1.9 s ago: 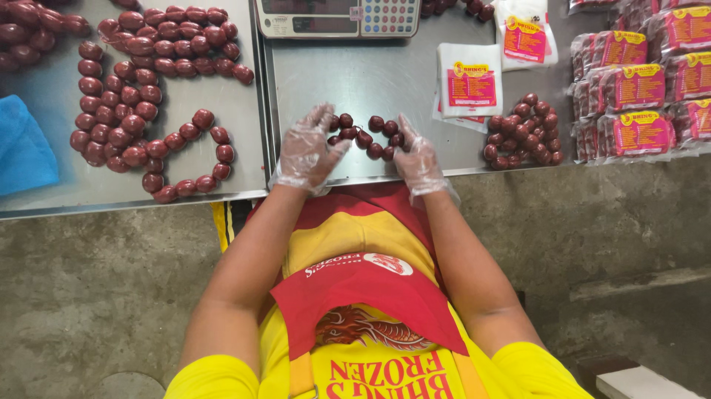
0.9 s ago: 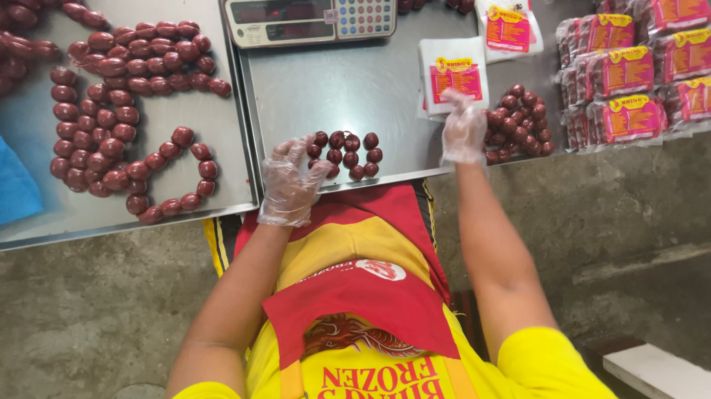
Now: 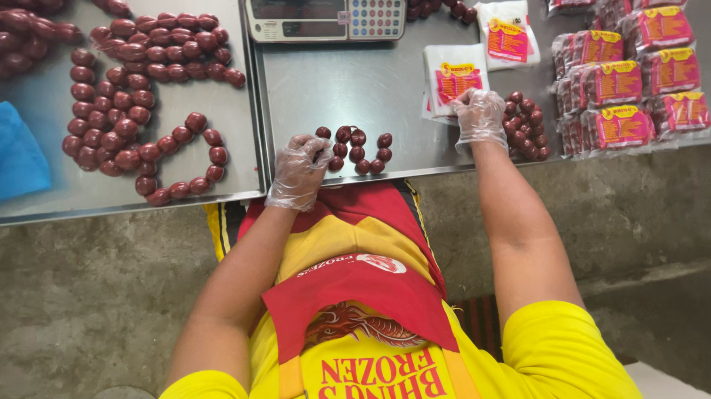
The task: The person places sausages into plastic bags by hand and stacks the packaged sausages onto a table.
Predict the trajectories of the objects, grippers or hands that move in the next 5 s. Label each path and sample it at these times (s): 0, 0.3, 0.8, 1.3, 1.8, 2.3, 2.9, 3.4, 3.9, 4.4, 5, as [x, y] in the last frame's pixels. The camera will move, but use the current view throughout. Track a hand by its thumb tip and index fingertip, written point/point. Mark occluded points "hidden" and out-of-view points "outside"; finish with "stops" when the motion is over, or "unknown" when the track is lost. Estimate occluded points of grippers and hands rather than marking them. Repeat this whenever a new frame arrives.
string of red sausages: [353, 150] [351, 147] [345, 149] [345, 149] [345, 149] [345, 149] [345, 149] [345, 149] [345, 149] [345, 149] [359, 166]
plastic bag with pink and yellow label: [457, 80] [456, 79] [455, 79] [468, 88] [422, 113] [295, 124] [315, 131] [318, 115] [340, 211] [314, 121] [353, 130]
left hand: [329, 152]/[326, 145] [328, 152]/[326, 147] [345, 138]/[344, 130] [446, 124]/[452, 101] [384, 112]/[395, 88] [294, 129]/[289, 111] [297, 144]/[291, 126] [309, 148]/[318, 137] [323, 209]/[326, 208] [308, 164]/[298, 142] [348, 135]/[329, 122]
right hand: [451, 104]/[459, 102] [463, 86]/[470, 89] [465, 88]/[468, 93] [488, 86]/[489, 94] [436, 103]/[439, 103] [319, 151]/[309, 157] [309, 160]/[307, 141] [357, 133]/[363, 130] [369, 209]/[368, 212] [331, 126]/[341, 126] [370, 171]/[366, 159]

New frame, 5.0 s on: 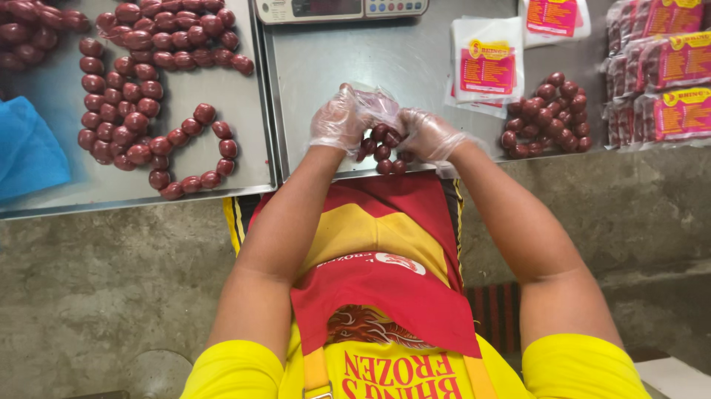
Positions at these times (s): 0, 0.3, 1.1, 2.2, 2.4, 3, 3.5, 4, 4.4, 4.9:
string of red sausages: [382, 147] [392, 154] [369, 145] [369, 131] [370, 127] [368, 115] [377, 121] [375, 118] [363, 137] [360, 141]
plastic bag with pink and yellow label: [377, 107] [383, 114] [370, 110] [375, 115] [377, 115] [374, 115] [381, 122] [380, 119] [368, 137] [365, 141]
left hand: [371, 113]/[351, 99] [373, 145]/[367, 123] [370, 124]/[358, 125] [366, 155]/[373, 130] [369, 150]/[375, 130] [344, 132]/[353, 127] [370, 145]/[370, 135] [355, 121]/[360, 123] [324, 128]/[332, 98] [362, 154]/[363, 134]
right hand: [394, 151]/[390, 138] [394, 153]/[393, 141] [376, 136]/[392, 113] [377, 157]/[377, 130] [383, 148]/[379, 126] [400, 139]/[396, 124] [382, 153]/[393, 142] [406, 134]/[402, 125] [393, 119]/[386, 115] [377, 163]/[380, 118]

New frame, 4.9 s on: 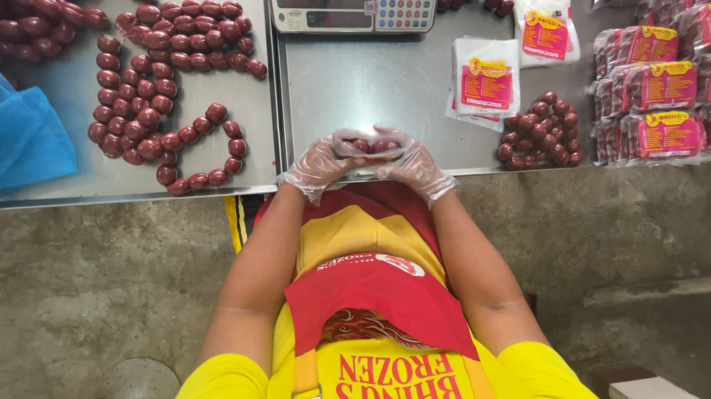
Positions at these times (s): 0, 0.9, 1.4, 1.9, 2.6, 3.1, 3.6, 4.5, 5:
string of red sausages: [370, 145] [372, 142] [374, 140] [499, 54] hidden hidden hidden hidden hidden
plastic bag with pink and yellow label: [370, 147] [379, 169] [375, 136] [503, 48] [579, 31] [583, 32] [593, 37] [609, 48] [615, 32]
left hand: [367, 160]/[368, 141] [368, 189]/[378, 160] [364, 130]/[348, 105] [339, 98]/[335, 88] [344, 96]/[342, 91] [344, 95]/[342, 90] [340, 95]/[338, 90] stops
right hand: [380, 169]/[384, 126] [379, 152]/[375, 138] [380, 153]/[365, 144] [509, 58]/[508, 41] [581, 24]/[570, 22] [591, 32]/[571, 29] [609, 31]/[587, 34] [604, 16]/[593, 41] unknown

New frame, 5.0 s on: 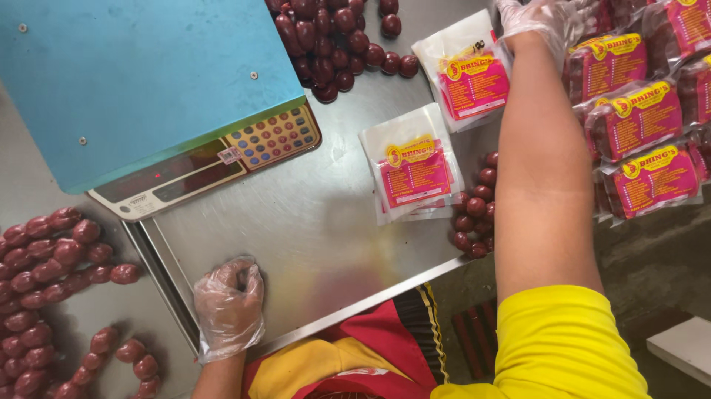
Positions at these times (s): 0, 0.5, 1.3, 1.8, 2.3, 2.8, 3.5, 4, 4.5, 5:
plastic bag with pink and yellow label: [594, 33] [595, 54] hidden hidden hidden hidden hidden hidden hidden hidden
string of red sausages: hidden hidden hidden outside outside [319, 391] outside outside outside outside
plastic bag with pink and yellow label: [411, 162] [411, 162] [411, 162] [411, 162] [411, 162] [411, 162] [411, 162] [411, 162] [436, 172] [438, 169]
left hand: [255, 270]/[251, 265] [258, 286]/[254, 283] [92, 382]/[71, 385] [130, 370]/[113, 366] outside [269, 336]/[252, 323] [300, 333]/[272, 303] [315, 346]/[281, 321] [307, 356]/[277, 339] [293, 363]/[261, 345]

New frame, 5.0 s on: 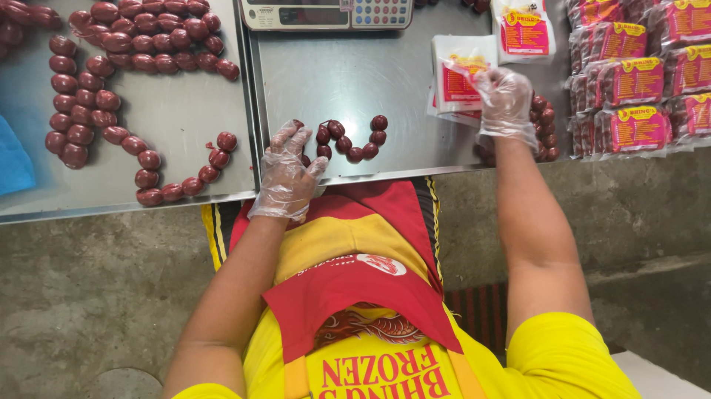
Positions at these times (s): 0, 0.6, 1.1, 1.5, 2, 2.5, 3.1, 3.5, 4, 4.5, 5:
string of red sausages: [334, 140] [293, 164] [293, 164] [293, 164] [293, 164] [293, 164] [293, 164] [329, 150] [351, 152] [353, 167] [337, 174]
plastic bag with pink and yellow label: [463, 78] [359, 129] [275, 132] [310, 147] [297, 133] [309, 183] [273, 113] [328, 104] [346, 107] [349, 118] [340, 120]
left hand: [323, 163]/[307, 132] [368, 126]/[365, 123] [284, 122]/[267, 115] [292, 152]/[283, 120] [302, 143]/[301, 134] [295, 177]/[294, 175] [279, 137]/[266, 141] [329, 131]/[330, 134] [328, 105]/[323, 99] [347, 156]/[338, 127] [343, 149]/[331, 114]
right hand: [478, 74]/[481, 80] [384, 99]/[388, 76] [317, 163]/[317, 166] [314, 147]/[313, 141] [355, 133]/[357, 134] [344, 183]/[339, 175] [301, 103]/[311, 102] [345, 112]/[357, 106] [380, 150]/[375, 130] [379, 157]/[373, 129] [356, 149]/[365, 132]

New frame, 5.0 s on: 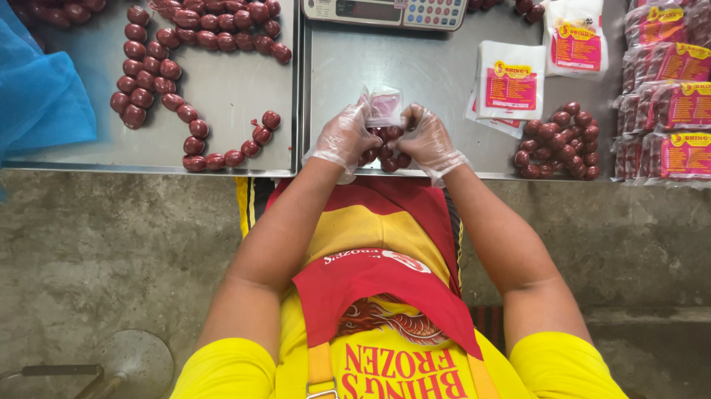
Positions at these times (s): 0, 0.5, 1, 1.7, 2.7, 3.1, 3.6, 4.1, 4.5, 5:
string of red sausages: [387, 147] [378, 147] [373, 149] [370, 146] [356, 128] [354, 129] [344, 122] [297, 145] [286, 139] [306, 147]
plastic bag with pink and yellow label: [383, 109] [379, 108] [369, 117] [371, 122] [364, 128] [364, 129] [362, 123] [351, 123] [349, 122] [367, 128]
left hand: [379, 141]/[372, 105] [382, 125]/[361, 114] [369, 167]/[375, 124] [369, 166]/[380, 132] [357, 154]/[358, 120] [341, 148]/[355, 118] [347, 143]/[366, 120] [330, 117]/[344, 110] [321, 124]/[321, 86] [353, 144]/[354, 117]
right hand: [391, 144]/[401, 128] [384, 136]/[403, 126] [379, 138]/[397, 129] [384, 177]/[382, 134] [382, 152]/[376, 122] [382, 159]/[379, 138] [359, 153]/[373, 146] [373, 118]/[365, 112] [369, 99]/[364, 87] [411, 110]/[412, 81]

